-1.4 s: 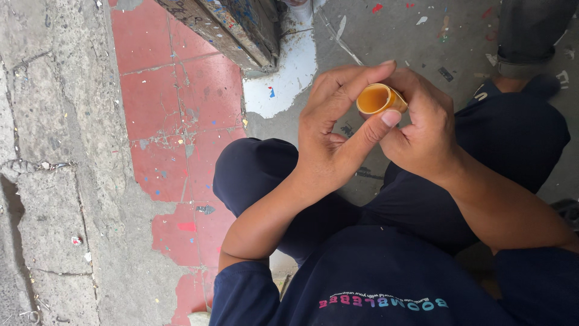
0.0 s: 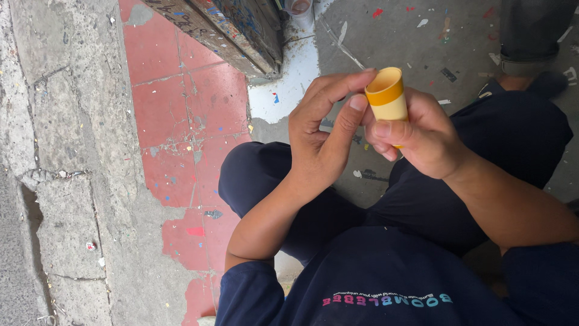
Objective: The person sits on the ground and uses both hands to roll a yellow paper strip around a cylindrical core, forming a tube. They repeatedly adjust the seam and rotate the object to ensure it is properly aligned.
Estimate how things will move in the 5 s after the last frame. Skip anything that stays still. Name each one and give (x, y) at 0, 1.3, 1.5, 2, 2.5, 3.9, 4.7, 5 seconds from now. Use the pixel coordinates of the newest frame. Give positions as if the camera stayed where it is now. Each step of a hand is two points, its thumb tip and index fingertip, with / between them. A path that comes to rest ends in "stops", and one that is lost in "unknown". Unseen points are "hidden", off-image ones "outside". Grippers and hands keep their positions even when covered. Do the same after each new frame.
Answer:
rolled yellow and cream paper tube: (389, 104) (386, 95) (385, 95) (378, 99) (367, 82) (364, 80) (360, 84) (358, 88)
left hand: (364, 102)/(368, 83) (362, 95)/(364, 83) (372, 101)/(365, 80) (375, 109)/(359, 75) (352, 96)/(353, 58) (368, 101)/(362, 56) (353, 103)/(366, 85) (353, 101)/(369, 81)
right hand: (383, 127)/(373, 122) (364, 108)/(370, 92) (364, 110)/(373, 95) (366, 112)/(375, 86) (370, 107)/(381, 79) (376, 96)/(382, 67) (372, 107)/(377, 72) (369, 116)/(377, 78)

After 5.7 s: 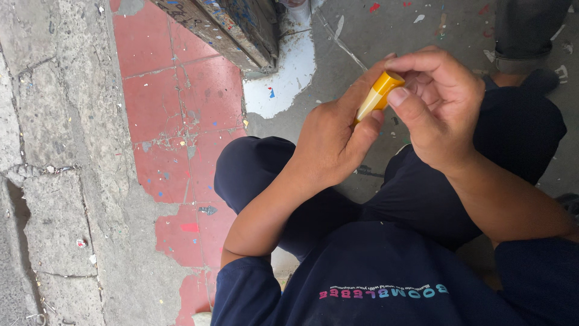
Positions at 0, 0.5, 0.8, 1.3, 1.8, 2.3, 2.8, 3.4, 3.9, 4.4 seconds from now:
rolled yellow and cream paper tube: (375, 99) (384, 104) (387, 108) (368, 94) (378, 101) (376, 93) stops
left hand: (375, 115)/(382, 58) (385, 121)/(388, 68) (389, 124)/(390, 70) (376, 106)/(366, 51) (387, 115)/(383, 62) (378, 108)/(380, 54) stops
right hand: (395, 89)/(393, 67) (410, 89)/(403, 70) (423, 74)/(408, 70) (380, 89)/(396, 69) (438, 63)/(433, 61) (400, 81)/(405, 73) (410, 77)/(413, 69) (444, 54)/(434, 61) (400, 80)/(406, 74) (407, 86)/(407, 75)

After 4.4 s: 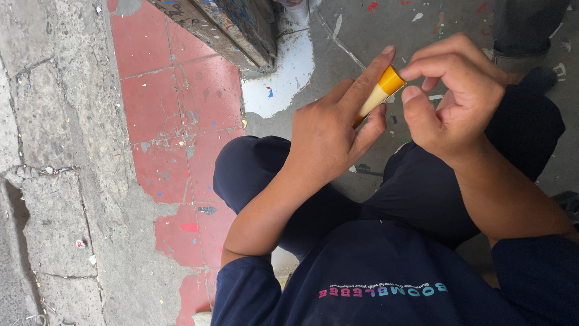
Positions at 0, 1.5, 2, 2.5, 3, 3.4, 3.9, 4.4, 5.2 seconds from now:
rolled yellow and cream paper tube: (378, 93) (341, 90) (354, 85) (347, 84) (353, 88) (334, 85) (347, 84) (345, 78) (337, 62)
left hand: (382, 108)/(386, 50) (341, 93)/(350, 39) (356, 87)/(359, 40) (370, 98)/(361, 46) (386, 104)/(373, 53) (375, 100)/(356, 52) (379, 94)/(367, 50) (367, 93)/(360, 49) (344, 54)/(343, 18)
right hand: (410, 82)/(410, 71) (380, 101)/(393, 104) (380, 104)/(390, 100) (395, 95)/(412, 84) (398, 105)/(420, 90) (394, 93)/(408, 86) (388, 93)/(406, 84) (400, 82)/(414, 77) (348, 107)/(343, 81)

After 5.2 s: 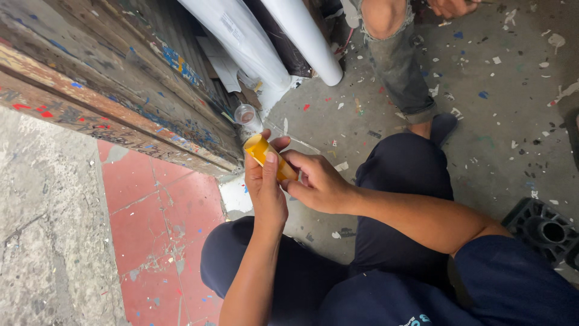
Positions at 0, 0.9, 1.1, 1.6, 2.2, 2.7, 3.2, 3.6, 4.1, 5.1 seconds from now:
rolled yellow and cream paper tube: (271, 158) (262, 168) (255, 161) (252, 147) (252, 150) (254, 147) (254, 143) (272, 157) (275, 146) (336, 84)
left hand: (271, 153)/(268, 133) (279, 155)/(277, 146) (272, 149)/(271, 140) (262, 137)/(267, 131) (258, 139)/(264, 132) (255, 134)/(262, 129) (255, 132)/(258, 126) (274, 162)/(285, 153) (290, 150)/(274, 125) (412, 226)/(426, 190)
right hand: (288, 185)/(279, 169) (286, 185)/(287, 181) (278, 179)/(277, 173) (270, 163)/(262, 160) (268, 161)/(259, 160) (270, 150)/(260, 153) (272, 147)/(260, 152) (302, 167)/(284, 167) (280, 159)/(273, 137) (316, 82)/(323, 93)

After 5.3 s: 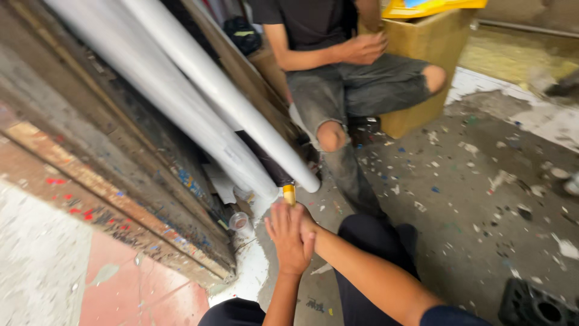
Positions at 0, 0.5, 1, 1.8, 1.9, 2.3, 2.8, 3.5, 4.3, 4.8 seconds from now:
rolled yellow and cream paper tube: (289, 197) (267, 226) (272, 230) (263, 236) (263, 236) (278, 231) (282, 234) (282, 241) (286, 238) (280, 237)
left hand: (315, 228)/(299, 203) (279, 218)/(274, 209) (275, 216)/(277, 209) (271, 221)/(273, 213) (264, 221)/(269, 215) (288, 228)/(290, 229) (292, 234)/(293, 235) (286, 248)/(281, 235) (288, 248)/(284, 234) (288, 241)/(290, 237)
right hand: (285, 201)/(281, 201) (279, 232)/(277, 223) (281, 238)/(284, 229) (279, 243)/(280, 236) (282, 246)/(276, 232) (283, 219)/(273, 222) (285, 223)/(273, 229) (286, 229)/(276, 234) (288, 225)/(277, 234) (285, 223)/(284, 235)

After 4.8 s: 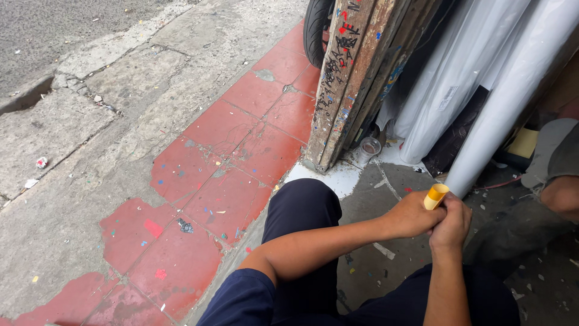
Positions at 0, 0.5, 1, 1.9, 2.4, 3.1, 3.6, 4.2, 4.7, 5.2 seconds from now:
rolled yellow and cream paper tube: (434, 198) (439, 201) (431, 193) (454, 224) (454, 236) (447, 247) (449, 247) (437, 238) (431, 212) (425, 181)
left hand: (444, 212)/(445, 210) (451, 212)/(451, 204) (446, 204)/(450, 207) (448, 204)/(470, 201) (450, 216)/(469, 216) (448, 230)/(447, 229) (440, 222)/(449, 220) (441, 221)/(448, 218) (446, 224)/(454, 217) (453, 183)/(457, 176)
right hand: (451, 196)/(434, 201) (459, 196)/(434, 188) (454, 190)/(435, 188) (483, 194)/(491, 189) (473, 204)/(485, 202) (475, 209)/(475, 210) (460, 216)/(459, 205) (454, 208)/(448, 192) (432, 197)/(432, 193) (455, 194)/(459, 183)

